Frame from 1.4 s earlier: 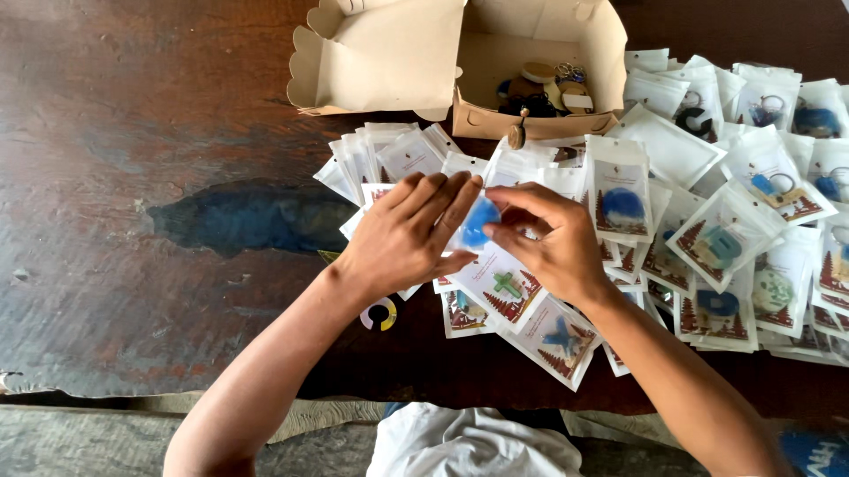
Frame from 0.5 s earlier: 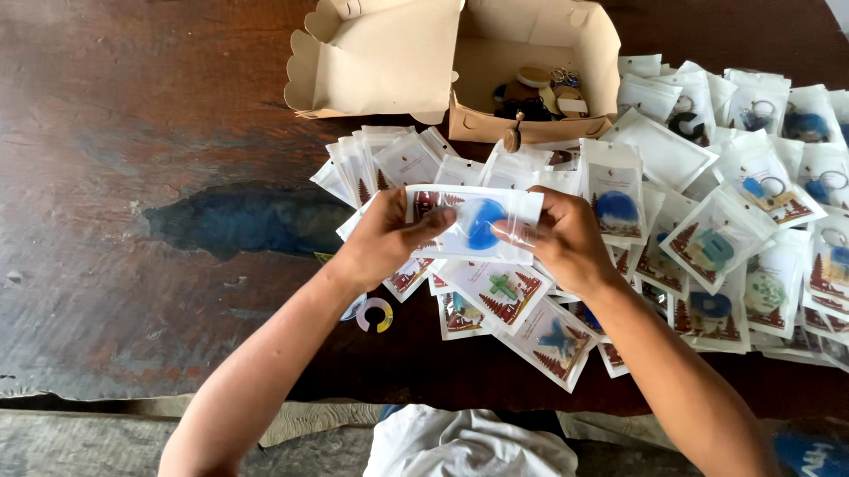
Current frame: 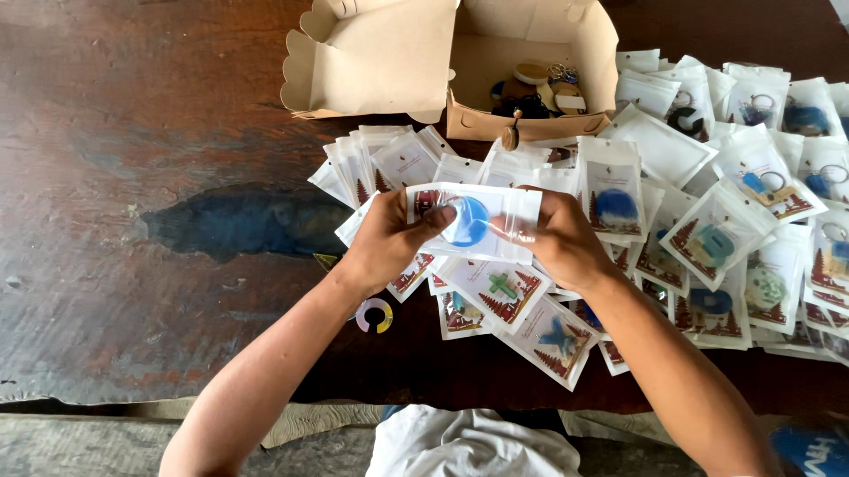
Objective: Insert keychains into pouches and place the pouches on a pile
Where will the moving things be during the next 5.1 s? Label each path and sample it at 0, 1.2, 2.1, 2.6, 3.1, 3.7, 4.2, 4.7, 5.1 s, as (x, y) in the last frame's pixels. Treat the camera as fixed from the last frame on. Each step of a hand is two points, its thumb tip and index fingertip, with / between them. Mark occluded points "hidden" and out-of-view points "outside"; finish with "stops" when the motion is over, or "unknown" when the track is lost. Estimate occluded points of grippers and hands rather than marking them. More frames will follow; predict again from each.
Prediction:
white printed zip pouch: (474, 223) (468, 271) (477, 255) (611, 181) stops
round blue keychain: (466, 221) (465, 284) (476, 271) (608, 198) (617, 194) stops
white printed zip pouch: (405, 162) (405, 162) (405, 162) (405, 162) (405, 162) (398, 153) (469, 242) (458, 239) (363, 152)
left hand: (454, 211)/(449, 228) (470, 233)/(467, 227) (443, 229)/(456, 191) (374, 164)/(383, 149) (406, 182)/(374, 154) (369, 144)/(369, 128) (473, 234)/(484, 194) (484, 256)/(483, 189) (396, 169)/(361, 99)
right hand: (495, 227)/(498, 229) (481, 240)/(488, 252) (508, 225)/(516, 238) (658, 149)/(664, 167) (654, 136)/(662, 134) (590, 155)/(601, 148) (488, 243)/(490, 255) (481, 239)/(481, 252) (403, 260)/(398, 245)

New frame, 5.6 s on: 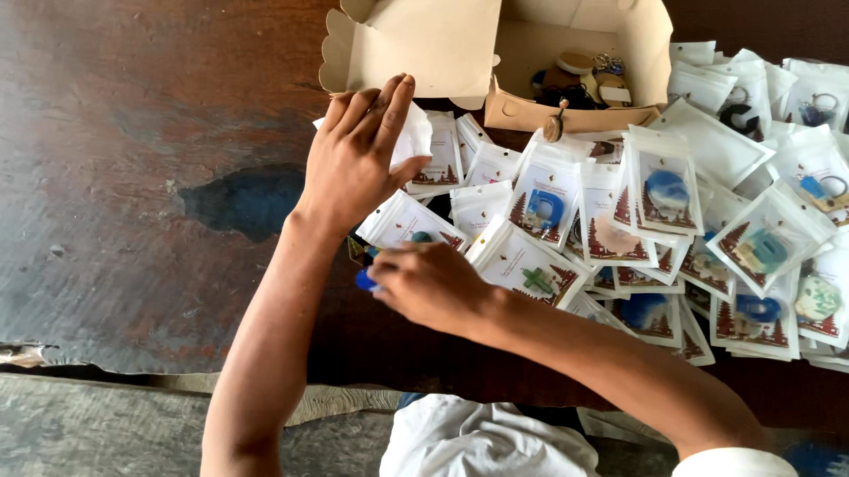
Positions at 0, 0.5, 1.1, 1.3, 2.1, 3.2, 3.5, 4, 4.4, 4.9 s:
white printed zip pouch: (409, 135) (470, 184) (496, 213) (500, 213) (508, 231) (506, 203) (512, 208) (512, 209) (516, 219) (521, 213)
round blue keychain: (367, 280) (508, 211) (531, 207) (537, 211) (528, 224) (530, 204) (525, 207) (522, 207) (508, 219) (517, 213)
left hand: (432, 157)/(405, 82) (493, 204)/(477, 121) (521, 228)/(520, 156) (520, 227)/(516, 154) (531, 243)/(542, 177) (502, 208)/(495, 210) (487, 204)/(485, 217) (469, 221)/(478, 205) (478, 220)/(494, 216) (500, 223)/(509, 212)
right hand: (383, 300)/(383, 279) (516, 227)/(508, 202) (527, 227)/(527, 188) (534, 211)/(534, 191) (521, 235)/(524, 224) (546, 227)/(534, 226) (542, 230)/(534, 213) (545, 225)/(538, 213) (534, 230)/(548, 225) (535, 222)/(547, 220)

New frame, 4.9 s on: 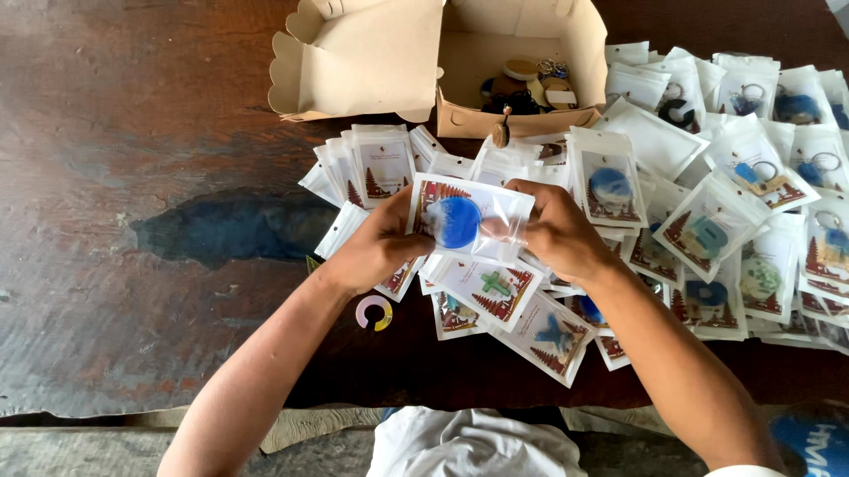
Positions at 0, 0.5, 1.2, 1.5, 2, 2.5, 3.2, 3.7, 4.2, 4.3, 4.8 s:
white printed zip pouch: (470, 220) (471, 215) (454, 254) (452, 266) (453, 255) (596, 191) (589, 176) (579, 176) stops
round blue keychain: (454, 223) (457, 218) (460, 268) (459, 282) (461, 269) (603, 205) (593, 185) stops
white printed zip pouch: (383, 162) (383, 162) (383, 162) (383, 162) (383, 162) (383, 162) (383, 162) (368, 160) (406, 218) (432, 235) (440, 231)
left hand: (445, 233)/(451, 221) (436, 239)/(461, 203) (461, 232)/(463, 209) (446, 221)/(459, 210) (426, 214)/(449, 200) (341, 179)/(343, 164) (358, 174)/(347, 155) (352, 168)/(345, 192) (379, 208)/(390, 187) (406, 221)/(423, 201) (478, 259)/(455, 172)
right hand: (486, 228)/(497, 225) (489, 222)/(502, 226) (474, 223)/(473, 237) (479, 227)/(479, 248) (494, 218)/(492, 235) (631, 147)/(631, 161) (627, 117)/(630, 114) (601, 129)/(601, 127) (548, 159)/(531, 146) (519, 192)/(499, 192) (463, 236)/(475, 259)

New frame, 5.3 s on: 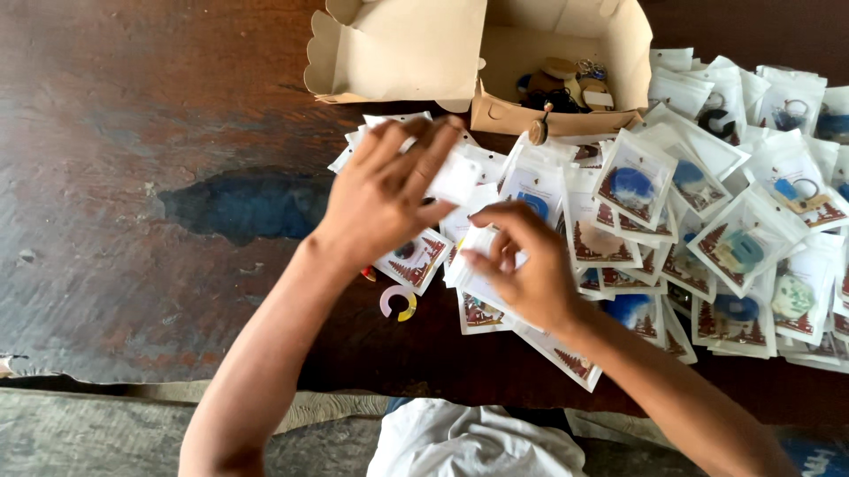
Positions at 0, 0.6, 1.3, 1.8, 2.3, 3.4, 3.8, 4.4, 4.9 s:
white printed zip pouch: (448, 175) (430, 159) (474, 199) (479, 213) (477, 219) (493, 239) (499, 217) (515, 226) (503, 188)
pink and yellow C-shaped keychain: (398, 303) (411, 314) (521, 207) (519, 220) (505, 221) (485, 242) (495, 215) (491, 226) (487, 203)
left hand: (466, 194)/(461, 133) (452, 180)/(425, 106) (489, 227)/(469, 140) (498, 247)/(482, 157) (500, 253)/(485, 162) (511, 280)/(511, 177) (471, 239)/(465, 159) (481, 241)/(486, 173) (472, 205)/(461, 163)
right hand: (471, 245)/(474, 235) (418, 327)/(421, 322) (544, 199)/(526, 196) (539, 218)/(531, 199) (532, 229)/(517, 219) (509, 255)/(498, 244) (524, 229)/(514, 225) (512, 242)/(510, 218) (550, 191)/(534, 196)

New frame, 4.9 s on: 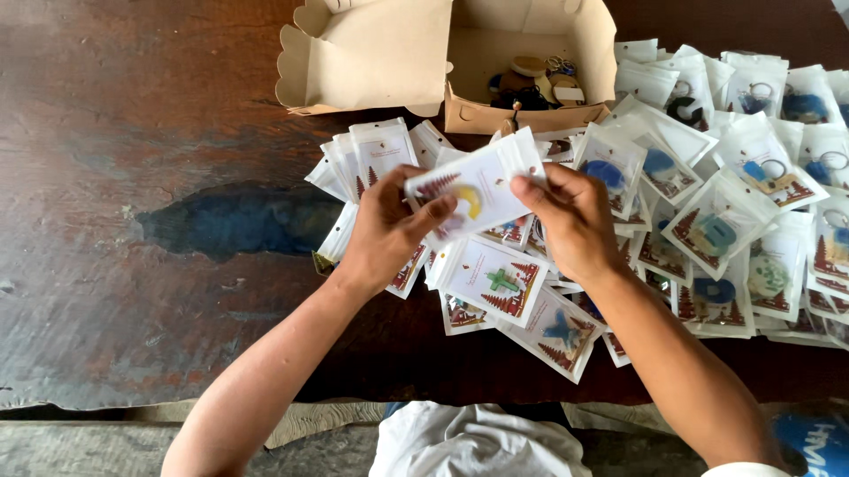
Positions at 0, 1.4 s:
white printed zip pouch: (475, 188) (589, 163)
pink and yellow C-shaped keychain: (460, 204) (584, 171)
left hand: (444, 207)/(431, 166) (390, 175)/(345, 152)
right hand: (521, 188)/(507, 193) (640, 120)/(654, 104)

